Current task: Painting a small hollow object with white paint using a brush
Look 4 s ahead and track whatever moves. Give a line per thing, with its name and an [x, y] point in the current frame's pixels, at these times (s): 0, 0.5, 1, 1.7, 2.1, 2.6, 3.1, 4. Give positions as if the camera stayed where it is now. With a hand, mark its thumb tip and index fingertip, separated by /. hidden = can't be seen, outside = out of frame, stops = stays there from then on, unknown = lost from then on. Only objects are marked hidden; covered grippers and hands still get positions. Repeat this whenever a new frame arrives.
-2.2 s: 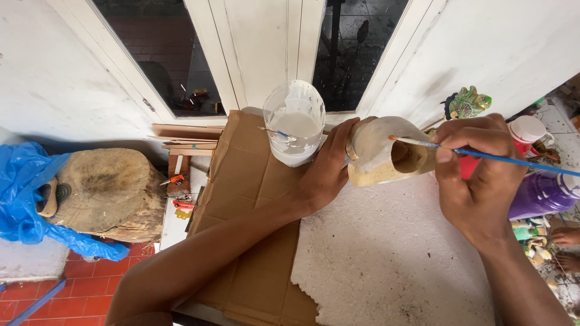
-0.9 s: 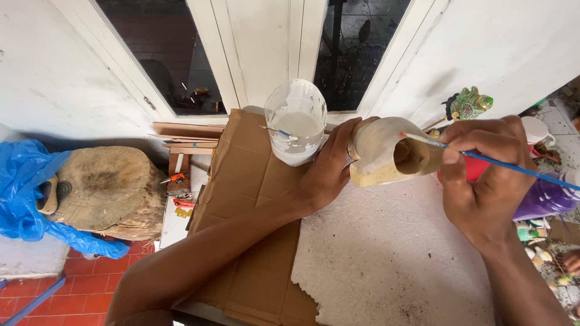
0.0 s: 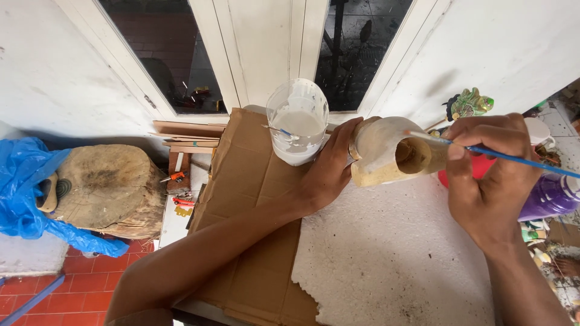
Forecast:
thin blue-handled paintbrush: [497, 155] [478, 176] [483, 173] [488, 166] [485, 169] [487, 165] [474, 183] [474, 186]
right hand: [464, 144]/[468, 141] [437, 164]/[441, 166] [449, 160]/[458, 161] [451, 148]/[455, 150] [446, 150]/[446, 153] [453, 152]/[464, 153] [437, 170]/[435, 173] [439, 172]/[430, 172]

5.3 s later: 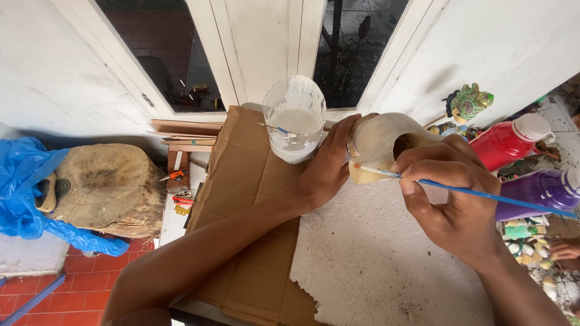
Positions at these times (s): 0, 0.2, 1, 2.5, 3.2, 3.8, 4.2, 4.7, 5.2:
thin blue-handled paintbrush: [460, 189] [470, 186] [478, 177] [477, 174] [494, 168] [494, 159] [491, 154] [492, 144] [357, 43]
right hand: [408, 172]/[410, 174] [427, 167]/[420, 170] [436, 160]/[440, 166] [432, 157]/[442, 165] [451, 143]/[451, 148] [456, 144]/[452, 140] [447, 143]/[449, 143] [449, 132]/[453, 129] [336, 68]/[332, 66]

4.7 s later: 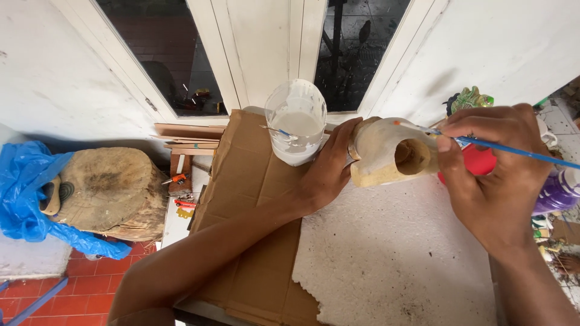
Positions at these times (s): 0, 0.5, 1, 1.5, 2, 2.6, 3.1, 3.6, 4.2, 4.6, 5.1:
thin blue-handled paintbrush: [489, 145] [357, 48] [301, 84] [301, 96] [303, 77] [324, 67] [463, 72] [470, 176] [459, 154] [465, 132] [461, 167]
right hand: [447, 133]/[452, 131] [336, 72]/[333, 70] [309, 97]/[302, 99] [309, 102]/[320, 108] [307, 88]/[309, 95] [314, 87]/[316, 83] [437, 62]/[434, 62] [443, 162]/[438, 168] [416, 147]/[429, 140] [439, 129]/[443, 131] [416, 163]/[431, 161]

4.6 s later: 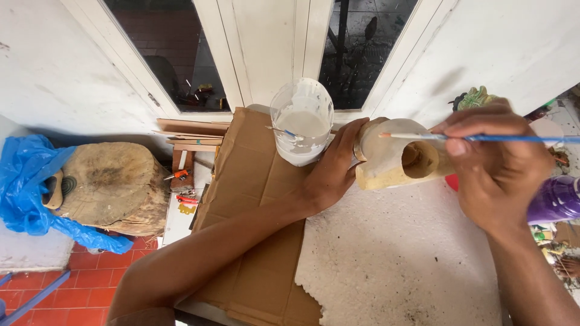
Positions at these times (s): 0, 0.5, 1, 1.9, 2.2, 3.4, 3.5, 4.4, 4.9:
thin blue-handled paintbrush: [480, 138] [476, 174] [487, 176] [484, 174] [494, 170] [471, 187] [476, 185] [484, 180] [488, 169]
right hand: [452, 133]/[457, 135] [427, 168]/[443, 167] [438, 164]/[446, 168] [428, 161]/[440, 166] [453, 159]/[468, 163] [410, 173]/[424, 174] [417, 168]/[428, 171] [423, 163]/[434, 166] [435, 154]/[448, 155]

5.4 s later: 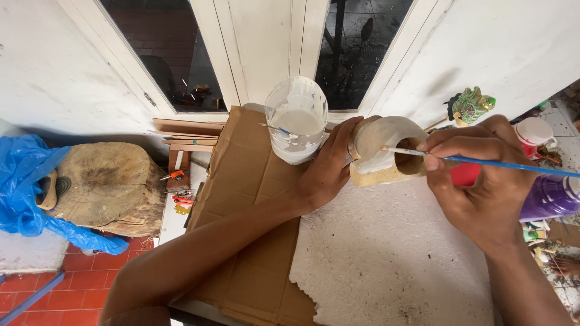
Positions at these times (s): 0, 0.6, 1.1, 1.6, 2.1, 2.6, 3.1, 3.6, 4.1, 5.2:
thin blue-handled paintbrush: [480, 162] [487, 149] [489, 151] [467, 189] [485, 177] [489, 177] [489, 167] [491, 162] [496, 150] [510, 140]
right hand: [430, 148]/[440, 148] [439, 140]/[448, 140] [439, 139]/[448, 139] [404, 177]/[417, 178] [435, 163]/[448, 169] [438, 159]/[452, 166] [446, 153]/[468, 156] [447, 144]/[458, 150] [453, 133]/[461, 137] [480, 137]/[482, 132]

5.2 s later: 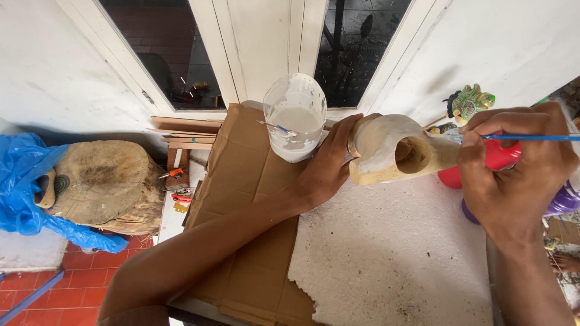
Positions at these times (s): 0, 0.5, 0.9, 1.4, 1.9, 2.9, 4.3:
thin blue-handled paintbrush: [509, 138] [507, 138] [499, 138] [462, 193] [485, 176] [480, 165] [478, 164]
right hand: [480, 135]/[482, 129] [477, 132]/[479, 127] [463, 129]/[468, 124] [398, 178]/[410, 180] [434, 157]/[447, 163] [422, 148]/[434, 150] [429, 158]/[438, 156]

